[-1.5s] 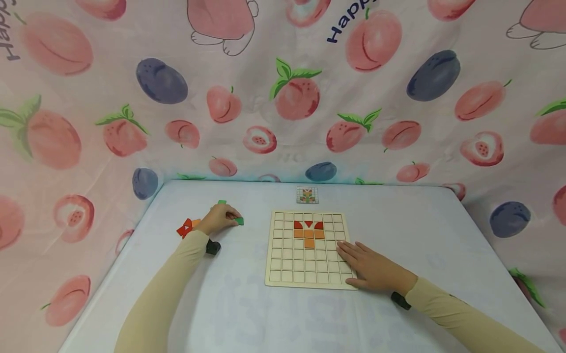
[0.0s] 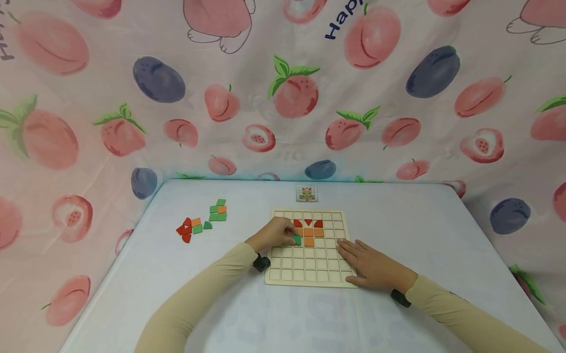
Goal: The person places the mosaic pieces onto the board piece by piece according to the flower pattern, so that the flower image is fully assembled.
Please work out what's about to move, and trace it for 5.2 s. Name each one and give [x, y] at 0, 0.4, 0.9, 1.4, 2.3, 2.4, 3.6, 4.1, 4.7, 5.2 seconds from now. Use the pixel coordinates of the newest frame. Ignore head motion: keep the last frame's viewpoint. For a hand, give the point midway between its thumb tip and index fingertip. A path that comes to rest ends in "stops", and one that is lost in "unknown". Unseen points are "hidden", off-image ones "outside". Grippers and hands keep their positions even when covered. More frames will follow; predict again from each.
green quarter-circle tile: [207, 226] [207, 226] [207, 226] [207, 226] [207, 226] [207, 226] [213, 227] [220, 229] stops
left hand: [298, 240] [299, 241] [297, 239] [295, 238] [219, 218] [216, 219] [217, 229] [222, 231] stops

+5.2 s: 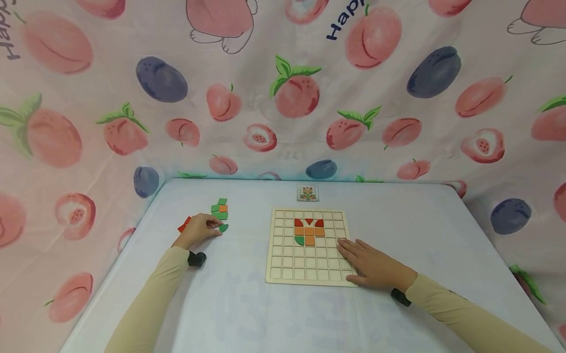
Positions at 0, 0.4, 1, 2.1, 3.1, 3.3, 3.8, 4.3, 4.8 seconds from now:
green quarter-circle tile: [223, 227] [231, 229] [271, 230] [318, 238] stops
left hand: [224, 230] [233, 230] [272, 232] [319, 239] [321, 242] [320, 241] [303, 236] [268, 229] [229, 216]

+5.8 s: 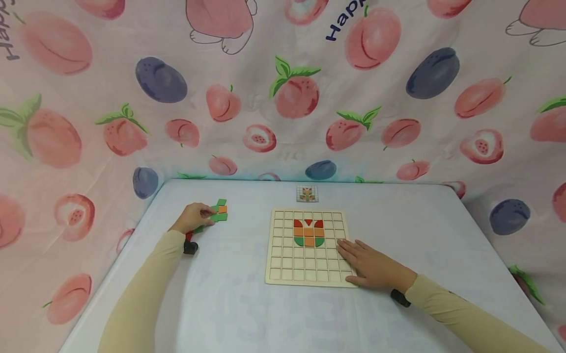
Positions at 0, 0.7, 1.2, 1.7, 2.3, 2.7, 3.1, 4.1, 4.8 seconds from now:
green square tile: [215, 218] [214, 218] [217, 217] [243, 220] [283, 232] [301, 239] [310, 251] stops
left hand: [218, 218] [215, 219] [218, 219] [245, 222] [284, 234] [301, 241] [311, 252] [309, 254] [294, 241]

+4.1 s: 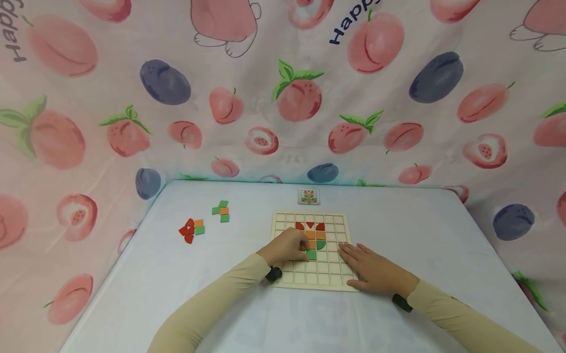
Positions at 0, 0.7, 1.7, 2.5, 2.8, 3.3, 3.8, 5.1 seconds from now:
red quarter-circle tile: [189, 238] [189, 238] [189, 238] [190, 239] [190, 239] [200, 242] [216, 242] [221, 242]
left hand: [310, 256] [296, 244] [196, 231] [193, 242] [191, 240] [201, 243] [217, 244] [224, 241]

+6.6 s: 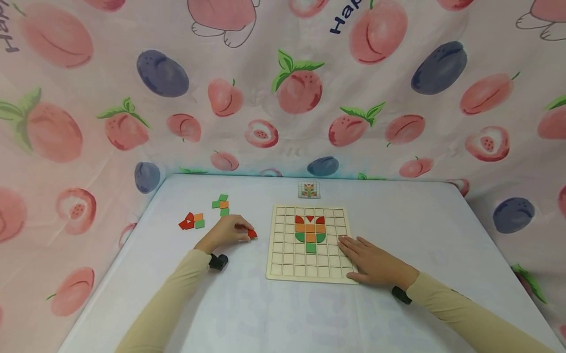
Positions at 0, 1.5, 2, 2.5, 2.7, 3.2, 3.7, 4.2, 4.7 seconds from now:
red quarter-circle tile: [252, 233] [300, 248] stops
left hand: [255, 236] [302, 249] [297, 246] [250, 227] [224, 221] [198, 224] [194, 225] stops

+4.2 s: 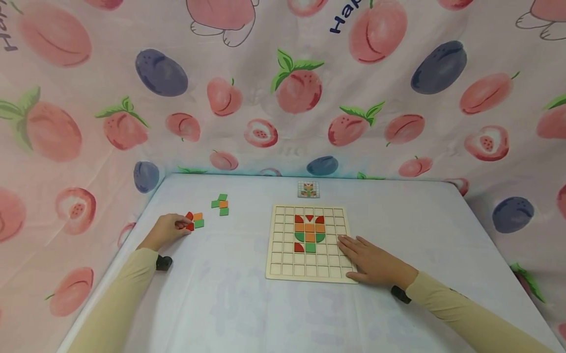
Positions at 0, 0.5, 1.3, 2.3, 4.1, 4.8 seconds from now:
red quarter-circle tile: [190, 227] [192, 227] [224, 230] [226, 233] [321, 247] [322, 248]
left hand: [193, 228] [194, 229] [227, 232] [230, 234] [324, 249] [323, 249]

